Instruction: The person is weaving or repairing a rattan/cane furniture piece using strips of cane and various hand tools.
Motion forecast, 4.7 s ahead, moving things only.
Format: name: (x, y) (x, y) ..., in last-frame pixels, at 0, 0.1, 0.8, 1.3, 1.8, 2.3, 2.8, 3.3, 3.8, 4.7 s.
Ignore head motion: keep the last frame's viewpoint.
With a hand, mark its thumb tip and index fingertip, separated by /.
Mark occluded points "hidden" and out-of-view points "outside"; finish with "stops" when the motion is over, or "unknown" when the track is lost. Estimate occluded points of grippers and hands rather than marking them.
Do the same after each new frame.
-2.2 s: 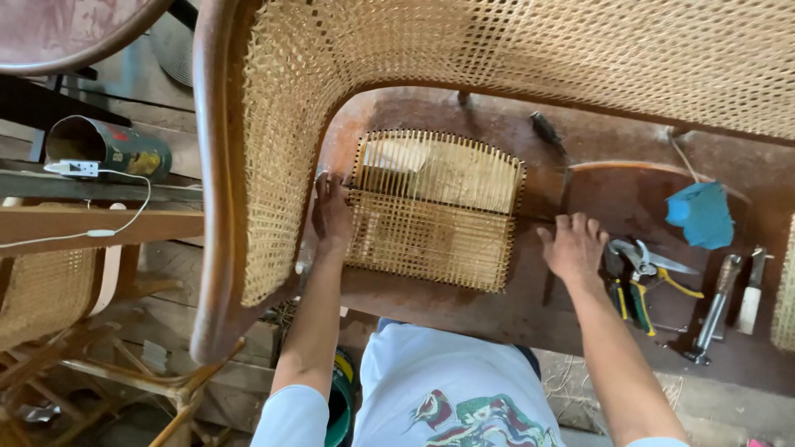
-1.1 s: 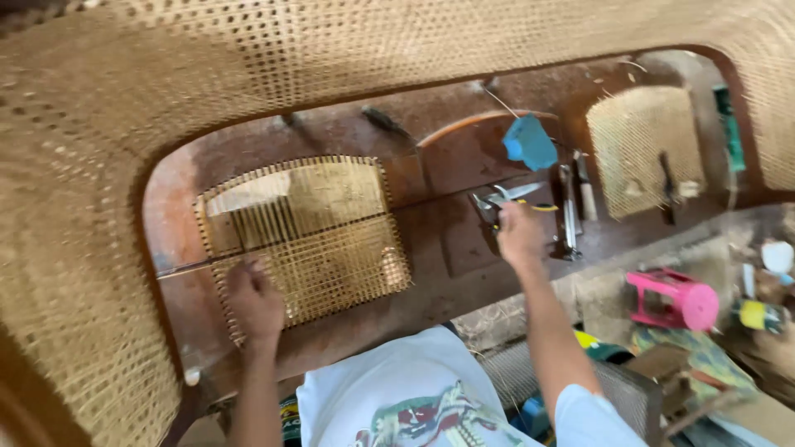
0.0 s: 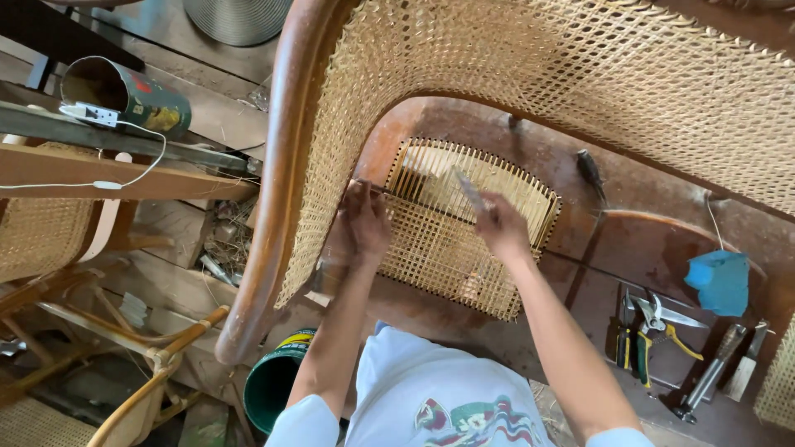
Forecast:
small steel knife blade: (471, 194) (471, 180) (469, 168) (493, 277) stops
long thin dark metal rod: (534, 246) (534, 248) (531, 243) (538, 237) (543, 244) (543, 207) (566, 200) (563, 208) (579, 203) (579, 203)
left hand: (382, 199)/(370, 184) (382, 195)/(365, 176) (383, 192)/(377, 182) (395, 186)/(386, 169) (381, 197)/(389, 176) (393, 149)/(393, 136) (484, 220)/(479, 203) (501, 207)/(491, 175) (486, 202)/(475, 171) (494, 321)/(501, 290)
right hand: (474, 215)/(476, 197) (472, 193)/(472, 183) (484, 179)/(480, 174) (538, 293)/(538, 285) (580, 259)/(591, 259) (597, 211)/(603, 218) (654, 208)/(666, 214) (733, 256)/(751, 256) (522, 221)/(538, 203) outside

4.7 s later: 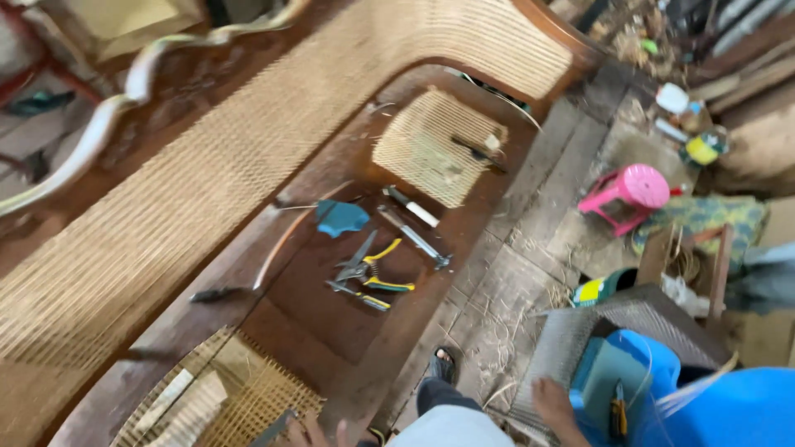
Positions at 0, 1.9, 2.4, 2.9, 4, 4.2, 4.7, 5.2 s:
tied bundle of cane strips: (522, 112) (522, 112) (508, 82) (494, 86) (462, 157) (464, 153) (467, 143) (467, 136)
left hand: (341, 407)/(309, 397) (391, 375)/(372, 386) (458, 338)/(438, 346) (502, 204)/(477, 203) (482, 186)/(480, 190) (487, 176)/(483, 181) (461, 200)/(470, 208) (502, 205)/(473, 201)
right hand: (534, 379)/(537, 377) (547, 132)/(568, 118) (517, 106)/(523, 104) (506, 117)/(498, 123) (470, 110)/(460, 139) (463, 151)/(456, 166) (457, 130)/(459, 140) (455, 121)/(458, 130)

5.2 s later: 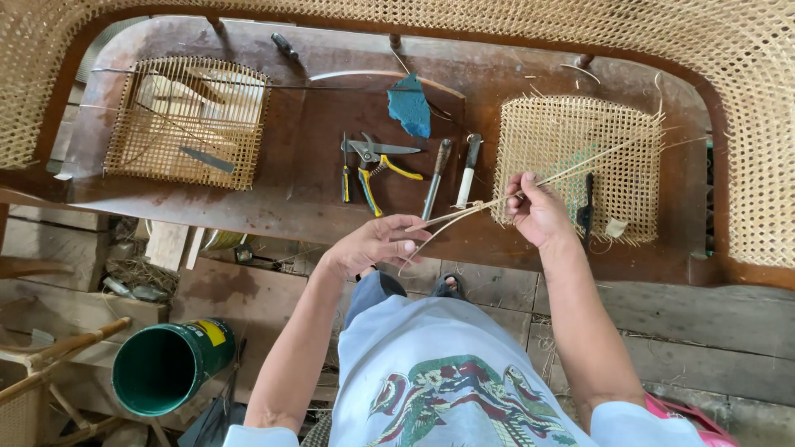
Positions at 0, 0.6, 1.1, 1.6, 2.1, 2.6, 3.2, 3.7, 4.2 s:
tied bundle of cane strips: (515, 195) (551, 165) (509, 186) (507, 198) (556, 213) (573, 204) (572, 181) (562, 261) (621, 266)
single long cane strip: hidden (360, 205) (363, 213) (365, 221) (341, 304) (332, 324) (479, 235) (204, 371) (272, 264)
left hand: (412, 243)/(423, 223) (277, 238)/(279, 233) (347, 218)/(338, 176) (296, 234)/(303, 229) unknown
right hand: (528, 173)/(518, 182) (550, 152)/(540, 155) (507, 175)/(498, 179) (518, 189)/(515, 190) (577, 203)/(573, 203) (595, 188)/(593, 188) (606, 157)/(602, 160) (607, 183)/(661, 174) (294, 273)/(288, 257)

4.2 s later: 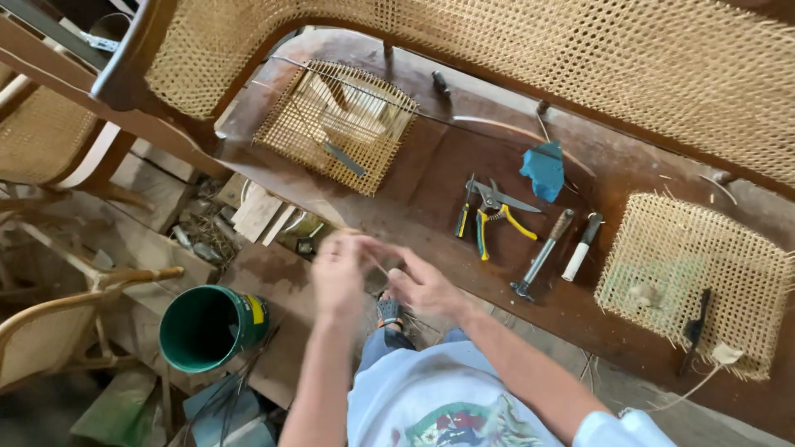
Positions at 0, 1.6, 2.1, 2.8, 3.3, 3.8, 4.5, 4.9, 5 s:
blue sponge: (543, 170) (543, 170) (539, 169) (516, 258) (408, 270) (477, 296) (436, 362) (447, 360) (452, 350)
single long cane strip: (376, 263) (397, 241) (372, 282) (328, 352) (331, 276) (420, 294) (433, 317) (376, 370) (379, 386)
left hand: (347, 242)/(352, 238) (350, 323)/(355, 326) unknown
right hand: (395, 279)/(389, 261) (414, 216)/(415, 216) (524, 194)/(550, 176) (520, 281)/(519, 247) (417, 299)/(455, 250) (493, 297)/(503, 292) (452, 343)/(492, 295) (467, 338)/(475, 294) (476, 334)/(465, 296)

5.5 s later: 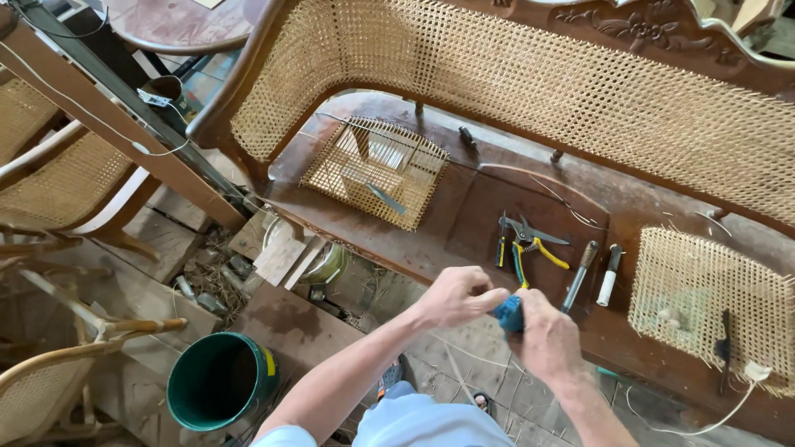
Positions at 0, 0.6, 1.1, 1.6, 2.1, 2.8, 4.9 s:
blue sponge: (509, 313) (528, 337) (576, 350) (520, 340) (465, 331) (606, 420) (444, 222)
single long cane strip: (478, 358) (466, 320) (488, 329) (198, 266) (433, 283) (136, 248) (226, 222)
left hand: (499, 292)/(485, 298) (414, 313)/(405, 280) (395, 310)/(404, 311) (165, 371)/(153, 375) (452, 311)/(450, 312) (216, 309)/(221, 302) (128, 184)/(142, 181)
right hand: (510, 327)/(516, 303) (537, 350)/(535, 326) (587, 372)/(585, 337) (756, 393)/(753, 371) (465, 324)/(466, 310) (591, 411)/(606, 400) (440, 244)/(471, 215)

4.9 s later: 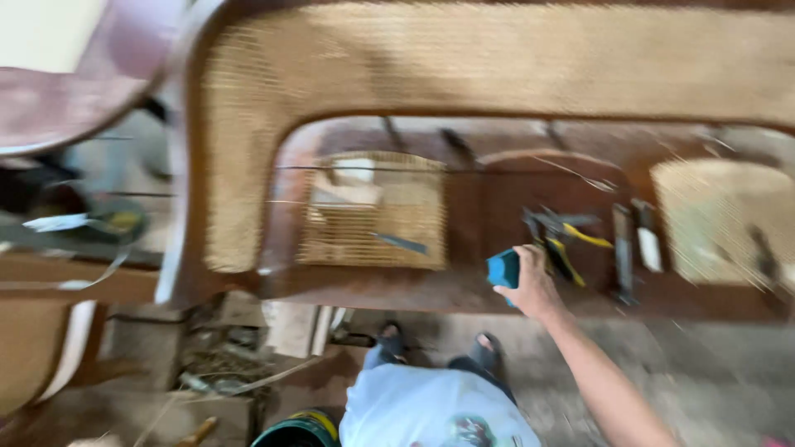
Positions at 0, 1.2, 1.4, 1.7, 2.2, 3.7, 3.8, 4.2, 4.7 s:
single long cane strip: (261, 382) (520, 294) (526, 295) (537, 299) (492, 278) (530, 304) (555, 312) (464, 295) (447, 284)
left hand: (121, 422)/(132, 399) (338, 247)/(334, 252) (344, 248)/(341, 251) (353, 244)/(346, 248) (366, 275)/(368, 266) (359, 263)/(358, 262) (413, 290)/(413, 282) (440, 284)/(437, 278) (404, 246)/(399, 240)
right hand: (501, 289)/(523, 246) (757, 363)/(753, 362) (759, 373)/(755, 373) (769, 381)/(765, 376) (717, 330)/(752, 304) unknown

